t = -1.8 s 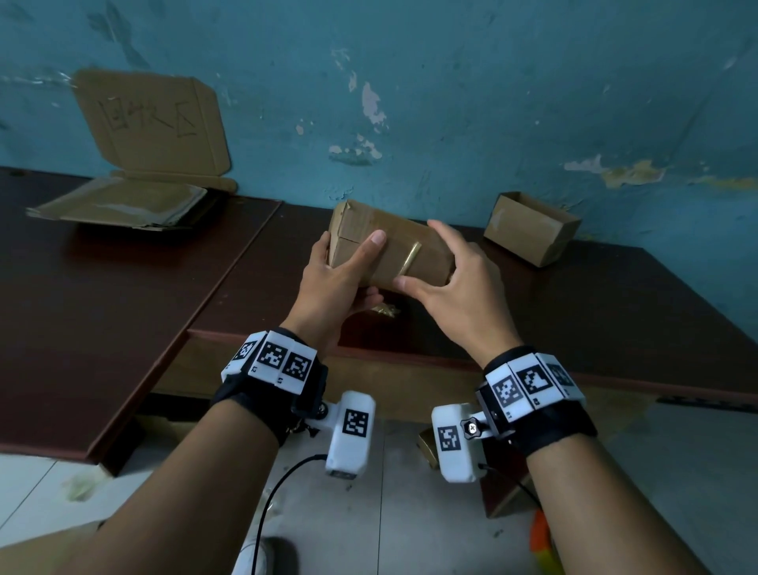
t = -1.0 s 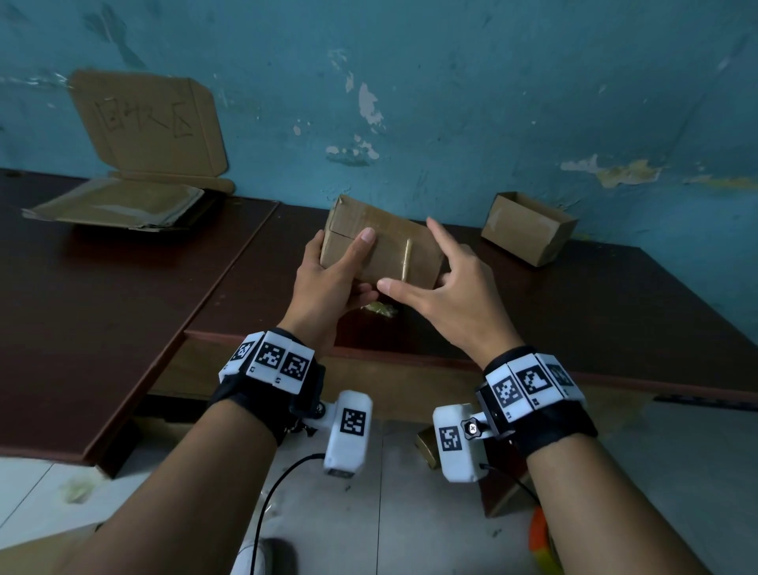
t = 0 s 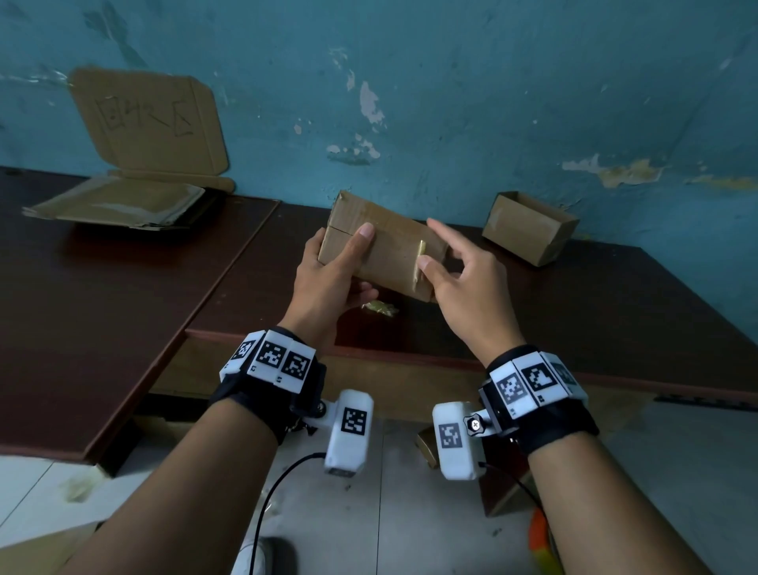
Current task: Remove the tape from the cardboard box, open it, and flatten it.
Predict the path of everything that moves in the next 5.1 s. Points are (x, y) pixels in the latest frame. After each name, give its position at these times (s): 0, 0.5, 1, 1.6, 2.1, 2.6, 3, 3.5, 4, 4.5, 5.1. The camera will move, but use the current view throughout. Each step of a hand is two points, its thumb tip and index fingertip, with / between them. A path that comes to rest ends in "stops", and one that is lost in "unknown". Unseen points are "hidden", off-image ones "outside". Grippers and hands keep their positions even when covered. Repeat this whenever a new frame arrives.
brown cardboard box with flaps: (384, 245) (382, 245) (380, 244) (376, 241) (377, 241) (374, 240) (359, 228) (408, 241) (407, 257) (408, 261) (406, 264)
rolled strip of tape: (419, 264) (423, 264) (423, 264) (424, 266) (427, 266) (426, 264) (397, 255) (395, 227) (401, 234) (404, 236) (402, 241)
left hand: (365, 223)/(340, 226) (366, 225)/(340, 225) (364, 223)/(340, 223) (360, 220)/(328, 218) (361, 220)/(329, 219) (357, 218)/(331, 221) (356, 222)/(331, 218) (365, 211)/(390, 214) (389, 224)/(383, 198) (390, 234)/(367, 200) (389, 244)/(394, 216)
right hand: (422, 255)/(429, 216) (420, 268)/(431, 217) (410, 260)/(430, 214) (421, 263)/(428, 215) (426, 264)/(428, 215) (440, 250)/(430, 213) (399, 247)/(414, 229) (411, 224)/(453, 192) (419, 213)/(439, 193) (418, 218)/(431, 199) (413, 234)/(436, 204)

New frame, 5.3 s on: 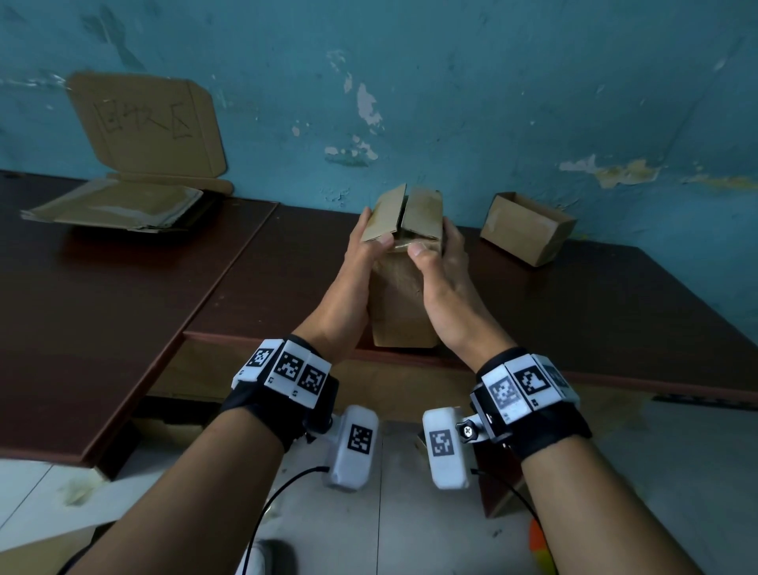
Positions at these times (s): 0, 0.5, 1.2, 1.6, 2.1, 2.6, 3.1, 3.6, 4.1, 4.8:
rolled strip of tape: (403, 248) (405, 251) (406, 255) (407, 261) (408, 265) (409, 268) (413, 268) (399, 249) (403, 257) (405, 269)
left hand: (394, 235)/(377, 208) (399, 244)/(370, 203) (402, 245)/(369, 207) (399, 252)/(405, 216) (407, 249)/(378, 208) (399, 268)/(404, 218) (413, 254)/(393, 204) (398, 253)/(396, 224) (393, 258)/(407, 242) (406, 267)/(400, 227)
right hand: (408, 240)/(431, 209) (412, 249)/(431, 209) (410, 248)/(428, 209) (418, 257)/(431, 214) (412, 263)/(425, 215) (415, 263)/(428, 211) (417, 263)/(418, 224) (411, 227)/(420, 200) (402, 240)/(422, 209) (410, 261)/(419, 208)

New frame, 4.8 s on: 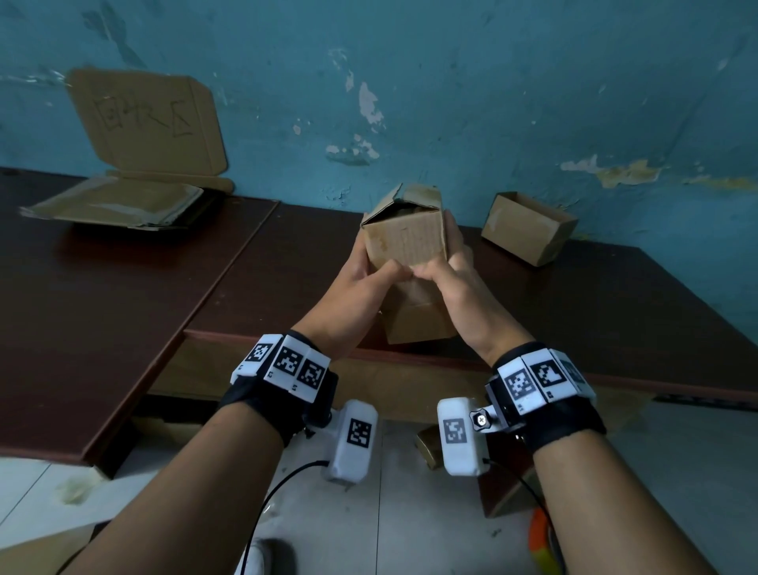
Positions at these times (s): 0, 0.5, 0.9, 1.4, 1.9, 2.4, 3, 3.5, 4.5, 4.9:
brown cardboard box with flaps: (410, 261) (392, 257) (373, 237) (356, 226) (341, 220) (360, 225) (406, 234) (424, 225) (409, 223) (418, 245)
rolled strip of tape: (409, 268) (398, 277) (384, 271) (374, 267) (420, 293) (422, 327) stops
left hand: (409, 266)/(403, 226) (370, 218)/(393, 228) (347, 222)/(371, 233) (337, 217)/(343, 213) (314, 209)/(325, 208) (336, 215)/(342, 207) (393, 239)/(383, 189) (398, 247)/(400, 199) (346, 207)/(376, 227) (381, 215)/(394, 219)
right hand: (413, 261)/(422, 208) (395, 280)/(417, 208) (377, 256)/(416, 233) (381, 262)/(400, 277) (418, 272)/(426, 273) (417, 302)/(429, 325) (425, 211)/(440, 214) (443, 222)/(502, 187) (425, 243)/(473, 208) (444, 237)/(473, 242)

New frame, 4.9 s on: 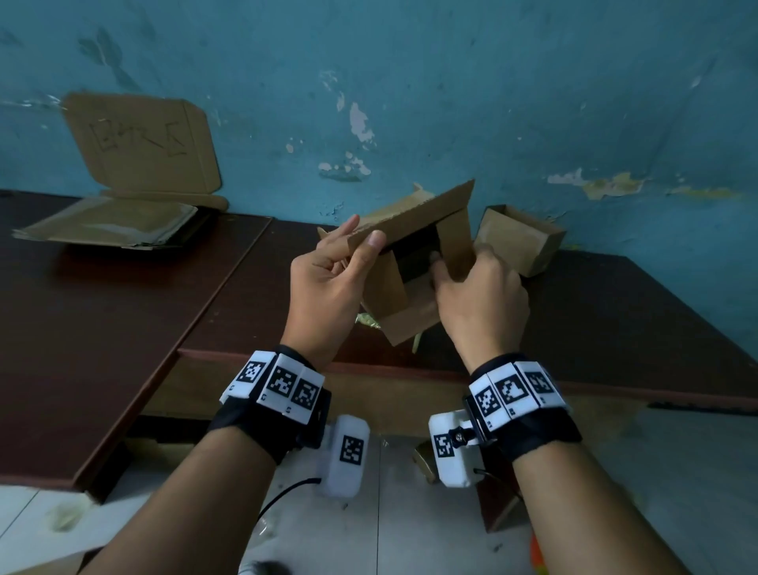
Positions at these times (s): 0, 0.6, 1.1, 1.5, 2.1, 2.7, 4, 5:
brown cardboard box with flaps: (409, 261) (418, 260) (413, 255) (393, 248) (407, 242) (428, 258) (392, 267) (97, 209)
left hand: (372, 233)/(385, 237) (365, 282)/(367, 227) (373, 238)/(357, 219) (345, 216)/(345, 230) (353, 243)/(347, 219) (391, 247)/(389, 268) (348, 255)/(369, 244) (4, 191)/(22, 201)
right hand: (434, 252)/(464, 256) (463, 228)/(459, 276) (463, 226)/(446, 247) (438, 211)/(445, 189) (465, 214)/(416, 203) (487, 203)/(440, 205) (395, 234)/(442, 202) (132, 229)/(166, 181)

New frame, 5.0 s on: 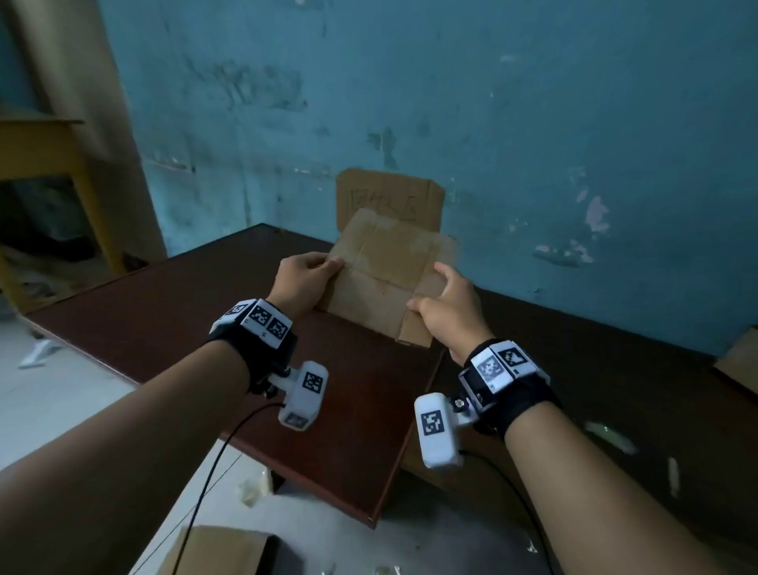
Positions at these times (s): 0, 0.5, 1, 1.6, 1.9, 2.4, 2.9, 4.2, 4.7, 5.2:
brown cardboard box with flaps: (385, 275) (368, 270) (374, 267) (373, 271) (372, 263) (351, 254) stops
open-topped brown cardboard box: (741, 360) (741, 360) (741, 360) (741, 360) (741, 360) (741, 360) (741, 360) (755, 368) (742, 367) (721, 361)
left hand: (340, 257)/(341, 262) (316, 265)/(312, 253) (336, 274)/(336, 269) (341, 294)/(341, 270) (361, 286)/(354, 256) (450, 288)/(436, 260) (618, 334)/(581, 296) outside/(735, 351) outside/(728, 362) outside/(726, 365)
right hand: (413, 298)/(439, 260) (370, 288)/(398, 261) (367, 287)/(382, 280) (380, 306)/(384, 273) (390, 300)/(402, 263) (455, 300)/(480, 263) (625, 347)/(656, 307) outside outside outside

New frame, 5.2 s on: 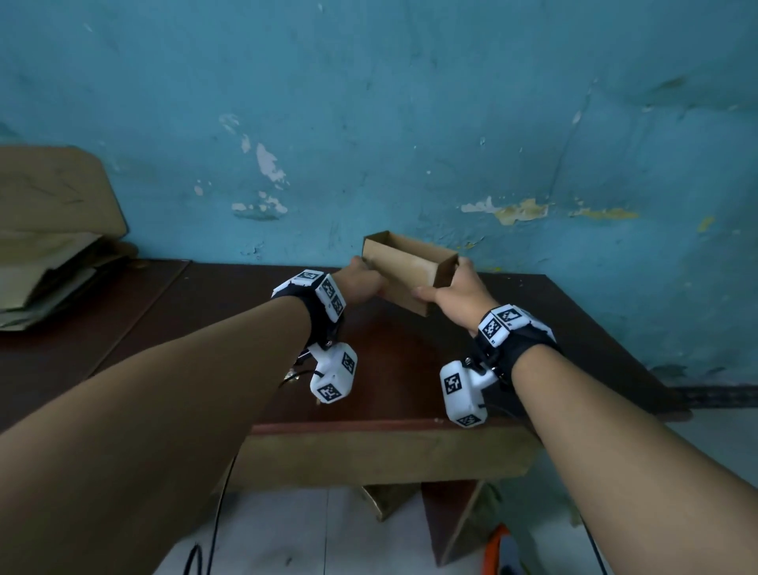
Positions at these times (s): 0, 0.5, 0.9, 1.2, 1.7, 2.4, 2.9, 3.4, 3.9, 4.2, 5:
open-topped brown cardboard box: (409, 272) (353, 290) (305, 299) (307, 304) (305, 306) (304, 307) (294, 306) (302, 319) stops
left hand: (391, 289)/(377, 276) (312, 302)/(299, 277) (270, 322)/(249, 279) (272, 332)/(252, 287) (268, 328)/(245, 283) (280, 336)/(245, 273) (300, 358)/(241, 269) (305, 366)/(263, 277) (312, 372)/(271, 280) stops
right hand: (415, 289)/(451, 265) (355, 311)/(399, 280) (319, 322)/(358, 299) (340, 310)/(359, 316) (361, 298)/(348, 305) (370, 316)/(354, 319) (301, 310)/(313, 288) (285, 328)/(329, 298) (293, 328)/(336, 300) stops

